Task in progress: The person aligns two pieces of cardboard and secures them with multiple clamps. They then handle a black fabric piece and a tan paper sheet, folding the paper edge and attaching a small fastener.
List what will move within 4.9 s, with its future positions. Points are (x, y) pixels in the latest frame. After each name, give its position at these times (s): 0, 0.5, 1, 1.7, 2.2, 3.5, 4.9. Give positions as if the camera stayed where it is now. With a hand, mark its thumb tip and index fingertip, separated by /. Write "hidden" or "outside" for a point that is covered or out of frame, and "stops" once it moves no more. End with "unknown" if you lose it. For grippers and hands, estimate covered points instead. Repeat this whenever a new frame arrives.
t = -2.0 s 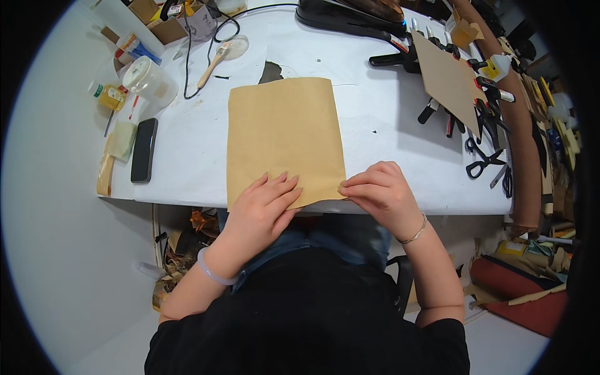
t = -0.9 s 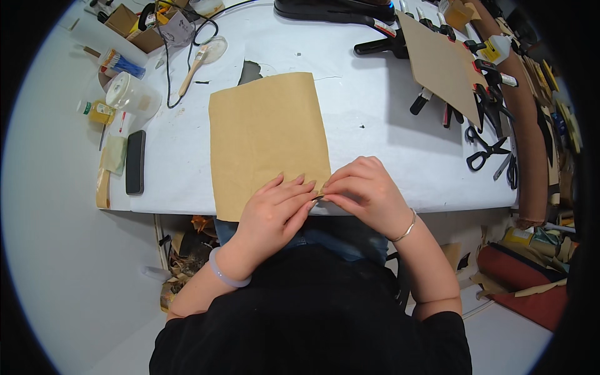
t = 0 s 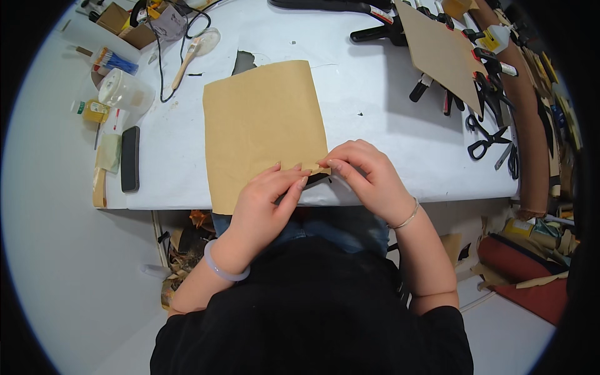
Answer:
tan paper-backed black fabric sheet: (264, 132) (265, 132) (270, 137) (276, 136) (277, 137) stops
left hand: (300, 182)/(307, 172) (296, 175)/(297, 172) (309, 180)/(316, 169) (326, 196)/(331, 183) (324, 193)/(332, 180) (314, 199)/(326, 186) (316, 205)/(327, 191)
right hand: (332, 169)/(329, 165) (330, 173)/(336, 167) (327, 170)/(336, 159) (369, 193)/(357, 195) (376, 193)/(362, 196) (335, 192)/(326, 211) (338, 197)/(332, 212)

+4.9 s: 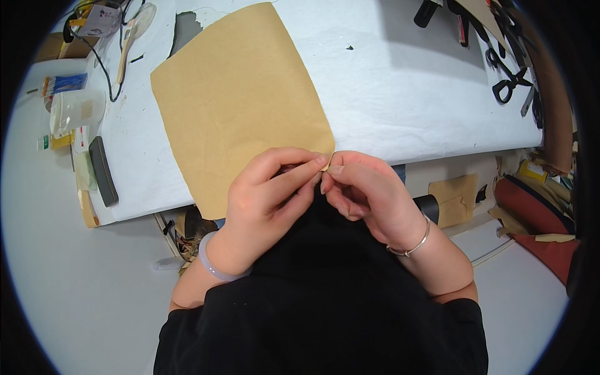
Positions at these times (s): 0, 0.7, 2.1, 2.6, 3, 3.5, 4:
left hand: (310, 178)/(321, 159) (311, 178)/(317, 164) (304, 176)/(308, 170) (304, 179)/(310, 171) (302, 179)/(309, 172) (301, 177)/(307, 170) (317, 187)/(322, 174)
right hand: (336, 166)/(331, 188) (327, 176)/(326, 188) (319, 179)/(319, 190) (323, 179)/(321, 190) (324, 182)/(322, 191) (326, 185)/(323, 191) (338, 194)/(337, 202)

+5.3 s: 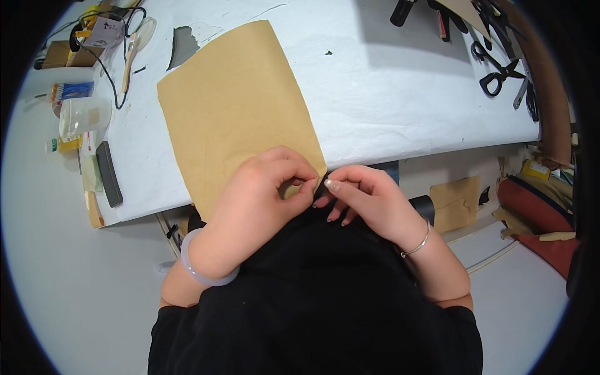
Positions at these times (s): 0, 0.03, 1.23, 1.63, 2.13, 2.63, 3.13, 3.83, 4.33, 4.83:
tan paper-backed black fabric sheet: (241, 120) (242, 120) (237, 107) (238, 108) (239, 109) (240, 110) (235, 117) (237, 112) (243, 108) (246, 109)
left hand: (309, 185)/(308, 182) (308, 186)/(308, 182) (329, 130)/(320, 122) (350, 139)/(323, 123) (344, 137)/(329, 133) (328, 125)/(316, 125) (287, 109)/(277, 113) (290, 115)/(278, 114) (319, 139)/(302, 135) (317, 132)/(305, 134)
right hand: (333, 184)/(324, 187) (333, 185)/(324, 188) (369, 130)/(368, 134) (383, 131)/(382, 129) (369, 149)/(366, 131) (364, 160)/(359, 136) (367, 148)/(359, 125) (385, 124)/(370, 116) (348, 166)/(340, 152) (352, 162)/(349, 154)

